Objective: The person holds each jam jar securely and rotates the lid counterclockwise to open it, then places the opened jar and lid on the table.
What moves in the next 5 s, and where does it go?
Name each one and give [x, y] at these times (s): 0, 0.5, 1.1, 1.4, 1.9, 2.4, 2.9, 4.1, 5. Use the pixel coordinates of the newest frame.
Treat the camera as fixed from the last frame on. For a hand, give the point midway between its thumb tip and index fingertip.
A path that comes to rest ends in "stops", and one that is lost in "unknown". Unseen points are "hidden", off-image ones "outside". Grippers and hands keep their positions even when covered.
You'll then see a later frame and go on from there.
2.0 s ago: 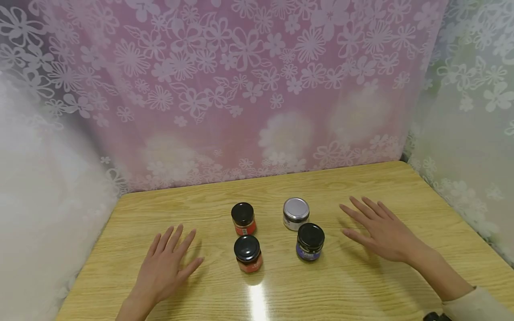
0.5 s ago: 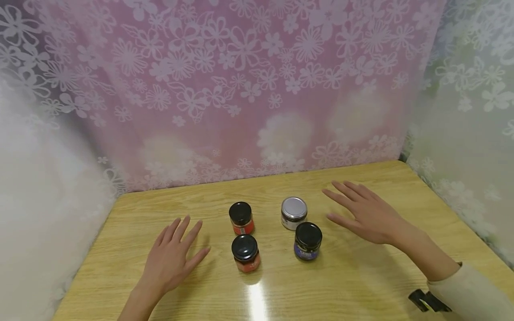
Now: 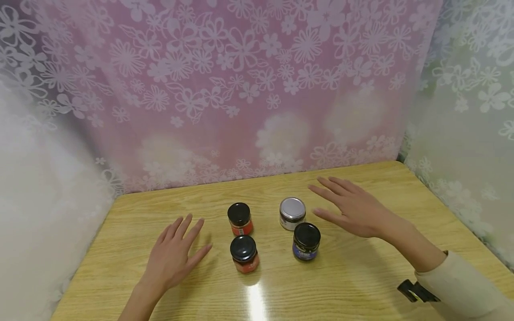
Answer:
left hand: [213, 233] [217, 229] [224, 225] [226, 223] [228, 220] [233, 220] [239, 221] [249, 220] [251, 220]
right hand: [319, 199] [304, 196] [289, 193] [280, 189] [261, 191] [251, 197] unknown

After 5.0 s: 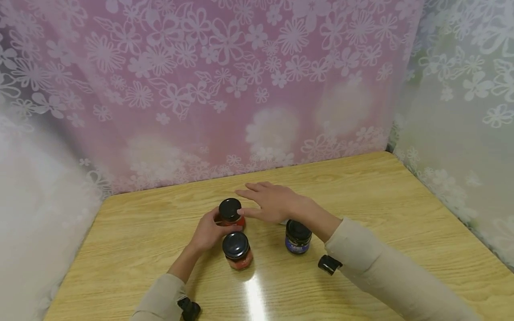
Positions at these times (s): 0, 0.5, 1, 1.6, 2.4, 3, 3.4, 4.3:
glass jam jar with orange-red label: [233, 220] [229, 214] [224, 210] [223, 208] [227, 215] [227, 218] [227, 221] [228, 223]
black jar lid with white inside: [230, 209] [226, 203] [222, 198] [223, 195] [238, 201] [238, 202] stops
left hand: [243, 216] [240, 212] [236, 210] [233, 210] [238, 213] [241, 217] [242, 224] [243, 222]
right hand: [242, 201] [244, 191] [247, 187] [242, 187] [233, 193] [240, 199] [238, 203] [233, 204]

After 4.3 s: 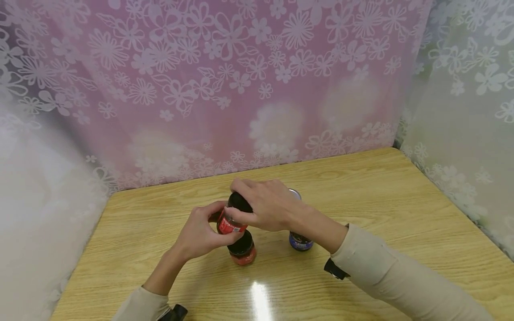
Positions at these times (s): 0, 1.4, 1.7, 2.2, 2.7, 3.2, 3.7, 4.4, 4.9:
glass jam jar with orange-red label: [231, 220] [228, 218] [227, 214] [223, 208] [225, 208] [231, 207] stops
black jar lid with white inside: [240, 203] [240, 200] [244, 194] [249, 194] [253, 196] [255, 198] [258, 199] [261, 201] [262, 203]
left hand: [247, 219] [240, 220] [238, 219] [234, 212] [235, 211] [241, 208] [244, 211] stops
right hand: [236, 202] [236, 202] [241, 196] [248, 195] [251, 198] [254, 200] [257, 201] [259, 203] [260, 205]

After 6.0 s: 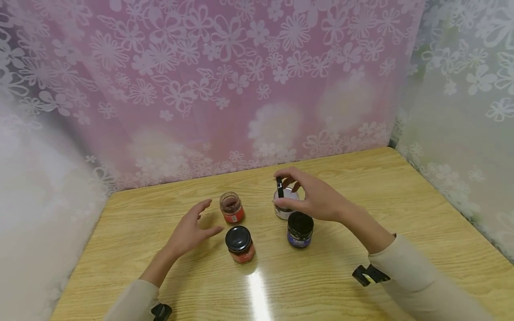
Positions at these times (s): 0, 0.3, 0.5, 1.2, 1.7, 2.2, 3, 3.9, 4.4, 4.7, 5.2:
black jar lid with white inside: [280, 188] [297, 184] [306, 182] [323, 198] [325, 211] [322, 216] [323, 219] stops
left hand: [223, 213] [219, 217] [219, 219] [231, 213] [261, 219] [281, 224] [291, 230] [276, 223] [259, 218] [249, 218] [230, 222]
right hand: [280, 190] [297, 184] [306, 183] [326, 198] [327, 210] [324, 215] [326, 220] [325, 208] [328, 199] [323, 197] [304, 198]

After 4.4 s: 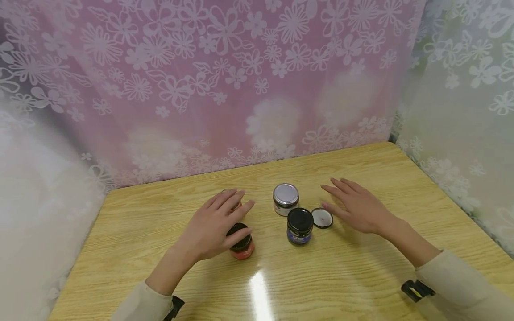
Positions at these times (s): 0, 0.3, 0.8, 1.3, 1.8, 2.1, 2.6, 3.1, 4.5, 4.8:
left hand: [258, 216] [248, 215] [228, 220] [220, 229] [224, 242] [229, 244] [234, 241] [243, 240] [250, 242] [252, 242]
right hand: [328, 196] [322, 194] [304, 195] [281, 210] [271, 224] [266, 229] [254, 235] [251, 236] [252, 236] [255, 232]

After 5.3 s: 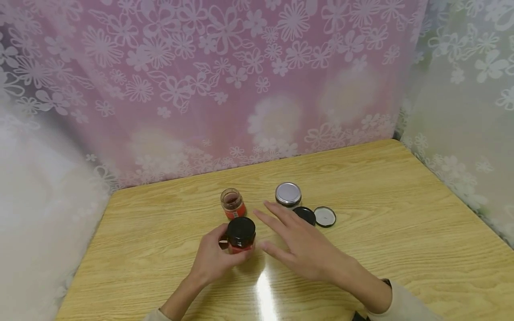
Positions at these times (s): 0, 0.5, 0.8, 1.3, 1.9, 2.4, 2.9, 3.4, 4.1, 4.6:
glass jam jar with pink-red label: [240, 243] [240, 237] [242, 234] [245, 232] [251, 238] [252, 243] [254, 249] stops
glossy black jar lid: [242, 230] [244, 225] [250, 222] [260, 221] [268, 227] [269, 232] [272, 237] [268, 235] stops
left hand: [253, 240] [253, 233] [256, 231] [262, 228] [267, 235] [270, 242] [274, 248] [269, 246] stops
right hand: [263, 227] [268, 220] [269, 214] [267, 212] [262, 225] [263, 232] [265, 238] [266, 231] [268, 237] [266, 238]

